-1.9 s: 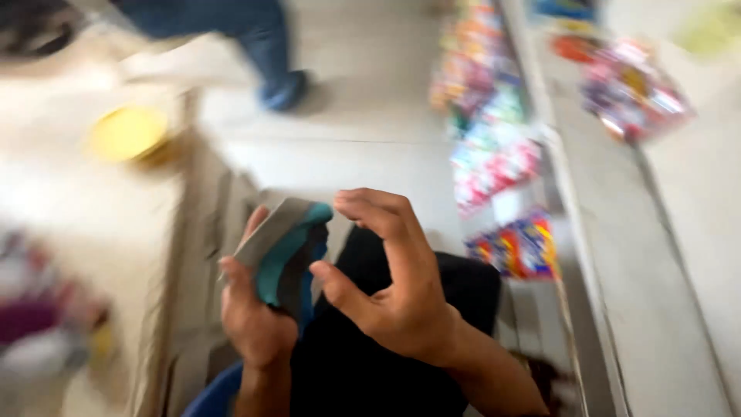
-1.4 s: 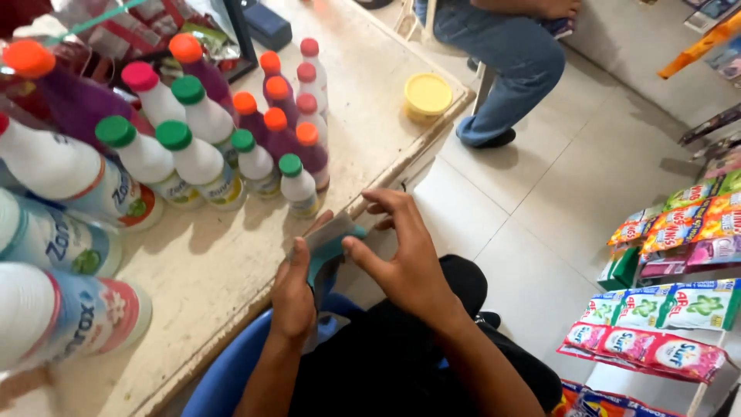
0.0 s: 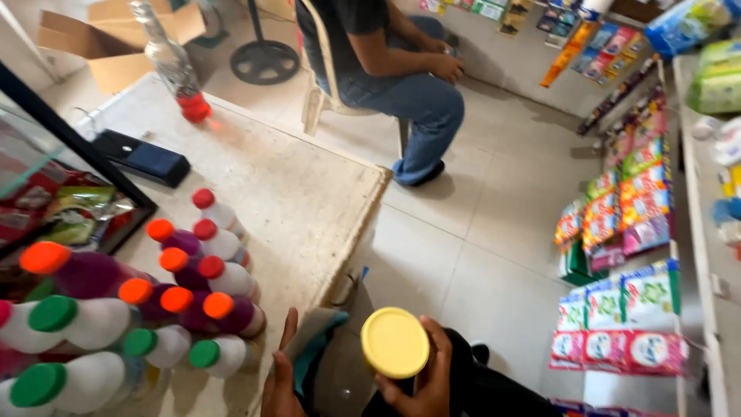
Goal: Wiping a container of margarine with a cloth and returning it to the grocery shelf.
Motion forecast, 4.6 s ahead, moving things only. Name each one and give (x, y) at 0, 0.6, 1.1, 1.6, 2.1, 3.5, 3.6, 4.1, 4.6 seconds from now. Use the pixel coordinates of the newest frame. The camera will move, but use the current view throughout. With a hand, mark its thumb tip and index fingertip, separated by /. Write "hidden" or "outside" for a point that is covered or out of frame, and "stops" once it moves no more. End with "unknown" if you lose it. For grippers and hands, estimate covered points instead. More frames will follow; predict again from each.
yellow margarine tub: (395, 343) outside outside outside outside outside outside outside outside
grey, teal and blue cloth: (310, 345) outside outside outside outside outside outside outside outside
left hand: (273, 383)/(292, 342) outside outside/(619, 414) outside (619, 405)/(621, 380) outside/(668, 410) outside outside outside
right hand: (382, 377)/(425, 321) outside outside outside outside outside outside outside outside

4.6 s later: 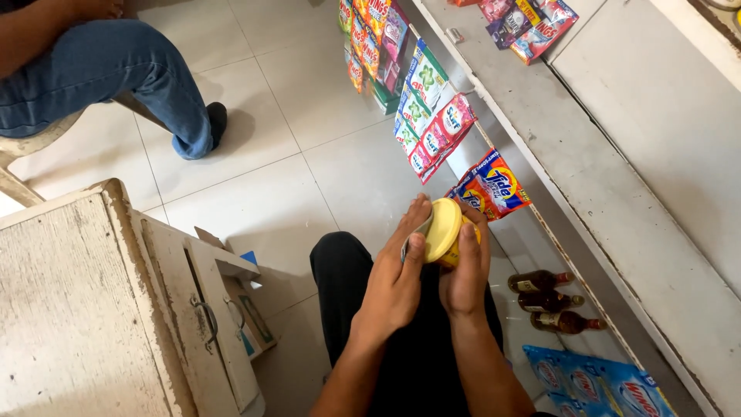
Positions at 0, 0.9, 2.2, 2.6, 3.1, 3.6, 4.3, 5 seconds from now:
left hand: (421, 235)/(432, 201) (428, 244)/(441, 208) (399, 224)/(418, 205) (428, 236)/(445, 210) (419, 229)/(433, 206) stops

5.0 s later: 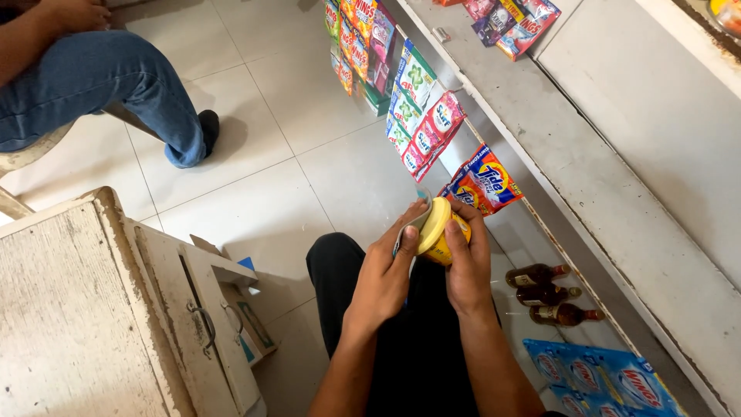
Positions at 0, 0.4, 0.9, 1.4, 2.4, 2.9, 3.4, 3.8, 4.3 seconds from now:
yellow margarine tub: (442, 231) (443, 228) (443, 228) (443, 229) (448, 226) (441, 226) (450, 227) (425, 244) (449, 228)
grey, teal and blue cloth: (414, 225) (416, 224) (417, 224) (418, 226) (421, 230) (412, 235) (407, 239) (402, 236) (430, 227)
right hand: (454, 223)/(453, 203) (452, 220)/(452, 201) (452, 219)/(452, 201) (452, 220)/(452, 201) (460, 215)/(456, 199) (444, 216)/(444, 199) (449, 216)/(446, 200) (428, 232)/(424, 212) (451, 219)/(446, 205)

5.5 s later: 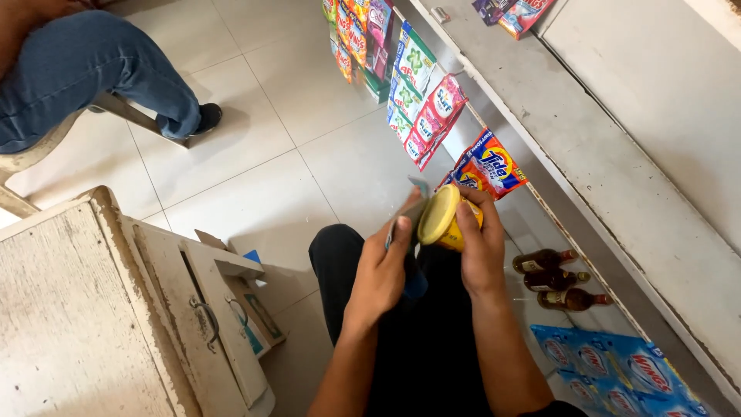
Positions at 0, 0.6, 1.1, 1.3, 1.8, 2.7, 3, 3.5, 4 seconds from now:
yellow margarine tub: (448, 218) (454, 216) (467, 206) (455, 206) (438, 230) (446, 234) (462, 224) (471, 201) (418, 213)
grey, teal and blue cloth: (409, 237) (417, 240) (419, 236) (403, 238) (403, 245) (401, 230) (419, 236) (414, 228) (377, 227)
left hand: (408, 220)/(425, 196) (419, 220)/(431, 196) (414, 225)/(432, 241) (387, 212)/(419, 208) (406, 221)/(426, 225) (398, 231)/(417, 191) (433, 241)/(431, 193) (416, 233)/(438, 208) (369, 213)/(394, 193)
right hand: (462, 203)/(456, 189) (470, 203)/(465, 188) (468, 199)/(476, 182) (441, 214)/(467, 184) (397, 249)/(445, 203) (481, 251)/(464, 203) (491, 250)/(471, 201) (447, 236)/(494, 181) (390, 242)/(434, 187)

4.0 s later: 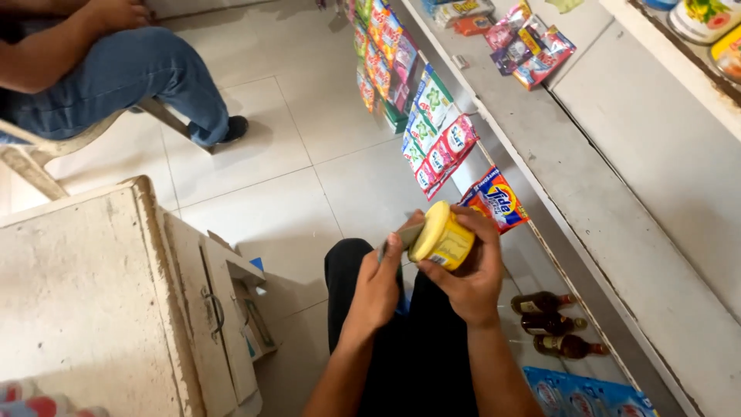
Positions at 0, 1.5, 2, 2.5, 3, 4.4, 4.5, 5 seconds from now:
yellow margarine tub: (442, 237) (417, 220) (415, 220) (414, 218) (414, 219) (419, 219) stops
grey, teal and blue cloth: (403, 246) (392, 229) stops
left hand: (398, 232)/(421, 216) (421, 239)/(403, 202) (393, 225)/(402, 208) (392, 225)/(405, 214) (392, 224)/(403, 209) (395, 230)/(410, 242) (396, 229)/(410, 243) (394, 232)/(406, 250)
right hand: (412, 262)/(460, 216) (406, 245)/(415, 201) (404, 242)/(411, 201) (405, 241)/(411, 199) (404, 243)/(411, 200) (408, 241)/(417, 200) stops

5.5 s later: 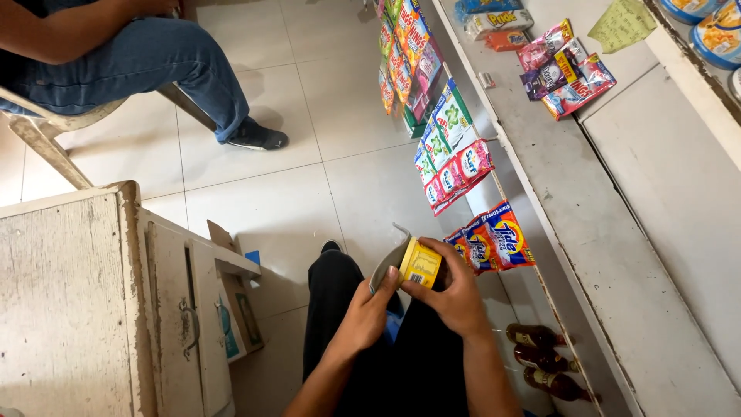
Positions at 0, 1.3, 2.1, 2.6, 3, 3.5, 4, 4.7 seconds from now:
yellow margarine tub: (420, 264) (427, 261) (423, 268) (426, 265) (431, 262) (438, 259) stops
grey, teal and blue cloth: (389, 269) (393, 270) (390, 272) (392, 272) (395, 274) (401, 279) stops
left hand: (391, 271)/(403, 292) (398, 275)/(415, 271) (395, 274)/(414, 269) (398, 274)/(418, 265) (402, 278)/(416, 256) (407, 283)/(418, 258) stops
right hand: (404, 288)/(420, 242) (413, 281)/(428, 239) (408, 289)/(419, 247) (411, 289)/(425, 245) (418, 282)/(431, 245) (433, 266)/(440, 240) (427, 273)/(435, 239) (443, 259)/(438, 243)

